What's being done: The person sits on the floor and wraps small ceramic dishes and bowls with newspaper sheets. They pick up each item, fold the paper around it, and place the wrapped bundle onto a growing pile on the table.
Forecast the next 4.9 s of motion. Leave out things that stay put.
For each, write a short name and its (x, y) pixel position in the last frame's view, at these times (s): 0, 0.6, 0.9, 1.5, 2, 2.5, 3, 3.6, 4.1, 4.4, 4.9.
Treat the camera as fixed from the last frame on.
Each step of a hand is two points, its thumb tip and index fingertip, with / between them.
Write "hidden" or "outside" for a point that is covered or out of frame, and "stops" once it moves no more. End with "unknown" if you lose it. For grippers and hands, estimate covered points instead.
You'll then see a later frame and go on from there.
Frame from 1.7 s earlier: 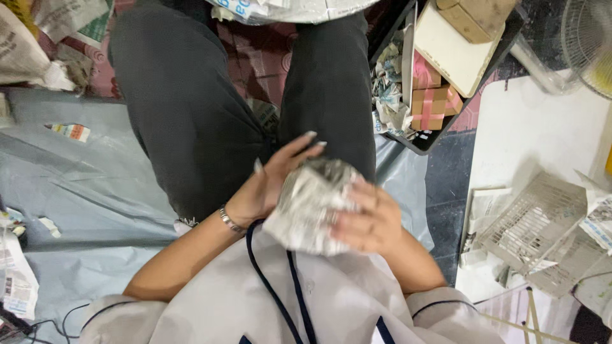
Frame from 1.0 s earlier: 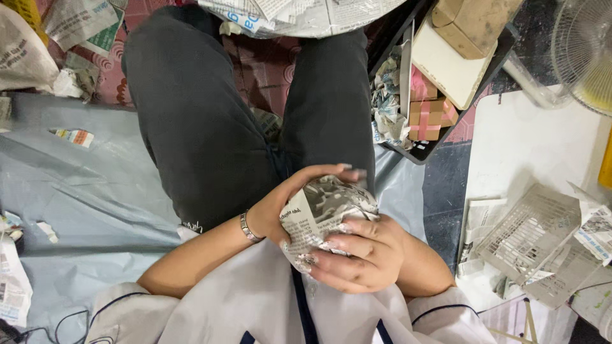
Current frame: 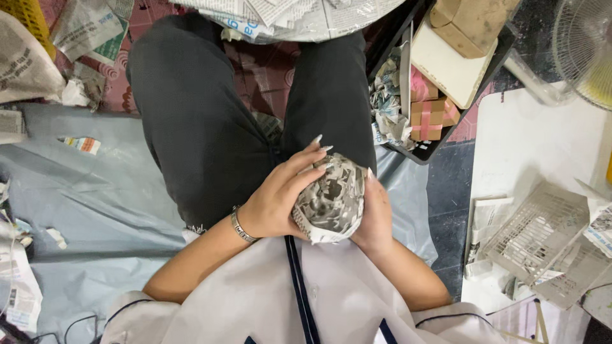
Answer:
newspaper-wrapped round dish: (330, 199) (315, 203) (318, 209) (319, 212) (318, 205) (327, 144) (323, 119) (322, 108) outside outside outside
left hand: (322, 238)/(324, 170) (289, 193)/(312, 157) (302, 187)/(304, 189) (311, 190)/(306, 199) (315, 167)/(305, 190) (265, 119)/(302, 114) (277, 77)/(305, 91) (261, 65)/(294, 79) (241, 53)/(293, 62) (237, 48)/(277, 56) (254, 36)/(287, 48)
right hand: (366, 174)/(337, 163) (344, 175)/(320, 174) (347, 191)/(338, 173) (336, 187)/(339, 206) (344, 162)/(329, 175) (389, 115)/(358, 108) (375, 106)/(347, 90) (383, 89)/(357, 69) outside outside outside

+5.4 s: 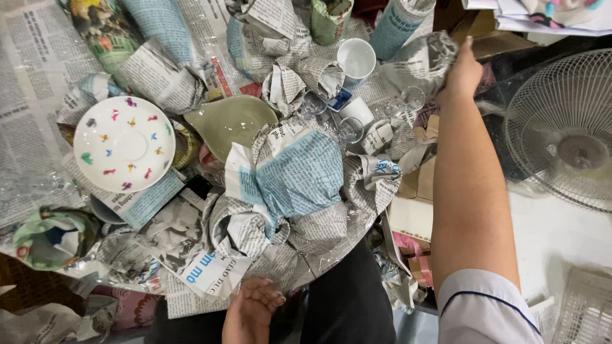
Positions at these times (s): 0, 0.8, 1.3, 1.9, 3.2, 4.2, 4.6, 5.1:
newspaper-wrapped round dish: (421, 65) (392, 81) (385, 76) (386, 94) stops
newspaper sheet with blue headlines: (191, 250) (191, 250) (191, 250) (191, 250) outside outside outside outside
left hand: (238, 285)/(264, 281) (244, 286)/(268, 282) (244, 283)/(269, 278) (265, 303)/(276, 287) outside outside outside outside
right hand: (469, 39)/(450, 45) (425, 46)/(433, 57) (419, 52)/(438, 65) (454, 202)/(455, 191) outside outside outside outside

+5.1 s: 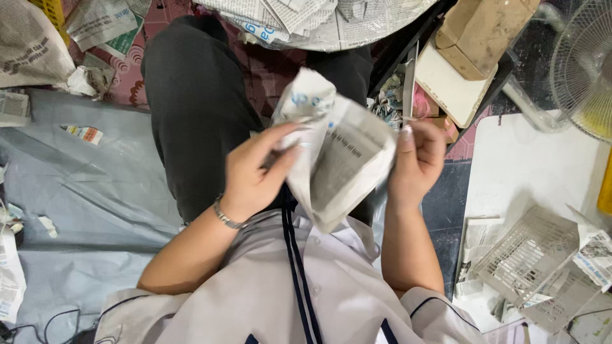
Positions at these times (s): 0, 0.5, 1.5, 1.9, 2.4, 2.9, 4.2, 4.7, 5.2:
newspaper sheet with blue headlines: (335, 151) (319, 122) (313, 143) (323, 155) (302, 118) (293, 178) hidden hidden (314, 88)
left hand: (299, 153)/(296, 127) (268, 180)/(254, 166) (353, 193)/(350, 142) (317, 156)/(316, 152) (204, 78)/(205, 65) (321, 157)/(312, 153) unknown
right hand: (406, 133)/(414, 126) (431, 128)/(439, 120) (373, 145)/(373, 136) (417, 139)/(418, 133) (433, 131)/(439, 121) (355, 129)/(343, 100) outside outside outside

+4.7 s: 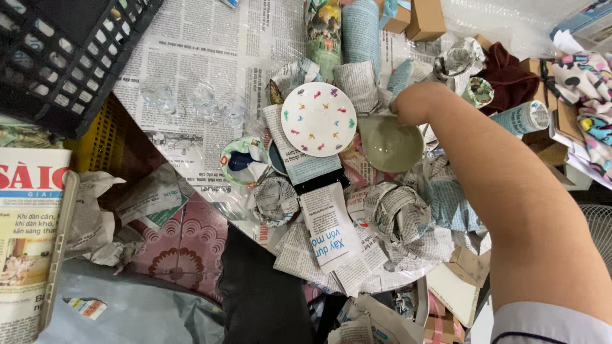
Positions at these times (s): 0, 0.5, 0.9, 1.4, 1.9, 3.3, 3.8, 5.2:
newspaper sheet with blue headlines: hidden (374, 321) (376, 323) (380, 331) (357, 319) (355, 324) (346, 299) (382, 335)
green ceramic bowl with spout: (391, 142) (396, 134) (394, 141) (435, 91) outside outside (360, 333) hidden
right hand: (404, 125)/(401, 116) (416, 123)/(413, 113) (411, 118)/(406, 115) (472, 72)/(474, 64) outside outside outside outside

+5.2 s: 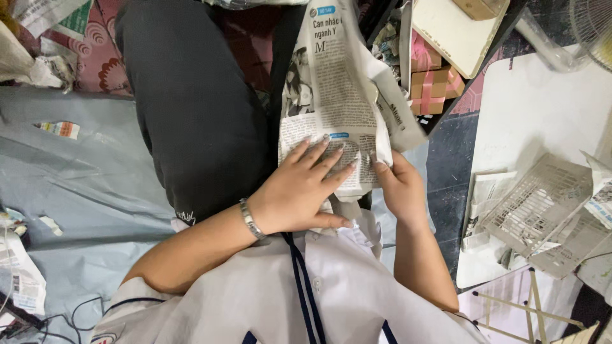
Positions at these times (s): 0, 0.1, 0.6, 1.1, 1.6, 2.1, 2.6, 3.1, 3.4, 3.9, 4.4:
newspaper sheet with blue headlines: (339, 110) (343, 111) (351, 113) (353, 109) (344, 111) (345, 116) (339, 109) (343, 116) (342, 118) (350, 113) (355, 125)
left hand: (349, 227)/(350, 164) (343, 216)/(345, 161) (265, 179)/(307, 164) (311, 174)/(317, 164) (322, 168)/(323, 157) (333, 169)/(331, 161) (326, 165)/(325, 158) (247, 249)/(269, 243) (143, 171)/(150, 135) (321, 179)/(310, 169) (322, 151)/(324, 143)
right hand: (375, 163)/(372, 151) (378, 159)/(370, 153) (379, 156)/(370, 151) (382, 156)/(374, 151) (372, 274)/(388, 253) (338, 225)/(350, 163) (344, 189)/(334, 158) (344, 175)/(331, 161) (346, 174)/(330, 161) (345, 197)/(340, 166) (356, 236)/(389, 189)

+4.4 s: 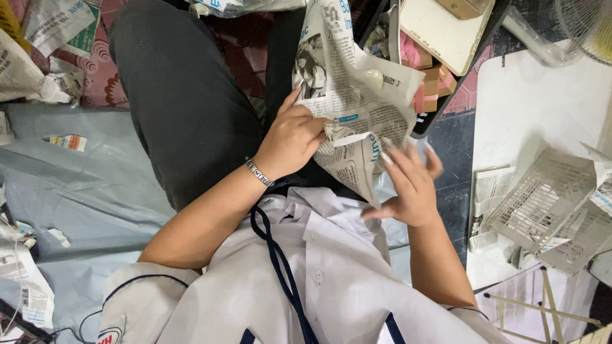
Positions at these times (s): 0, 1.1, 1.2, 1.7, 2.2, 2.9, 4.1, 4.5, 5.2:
newspaper sheet with blue headlines: (354, 107) (355, 101) (356, 100) (350, 100) (329, 88) (313, 89) (297, 133) (328, 148) (344, 143)
green ceramic bowl with spout: hidden hidden hidden (359, 99) (342, 92) (339, 98) hidden hidden hidden
left hand: (325, 135)/(326, 127) (332, 134)/(340, 92) (333, 140)/(341, 102) (322, 147)/(331, 132) (320, 153)/(328, 135) (315, 159)/(326, 144) (314, 133)/(317, 112) (332, 140)/(329, 122) (341, 142)/(338, 118)
right hand: (363, 215)/(392, 166) (328, 168)/(335, 149) (329, 164)/(336, 143) (347, 175)/(351, 159) (356, 133)/(344, 128) (361, 127)/(346, 113) (334, 151)/(323, 135) (331, 158)/(323, 140) (246, 204)/(218, 168)

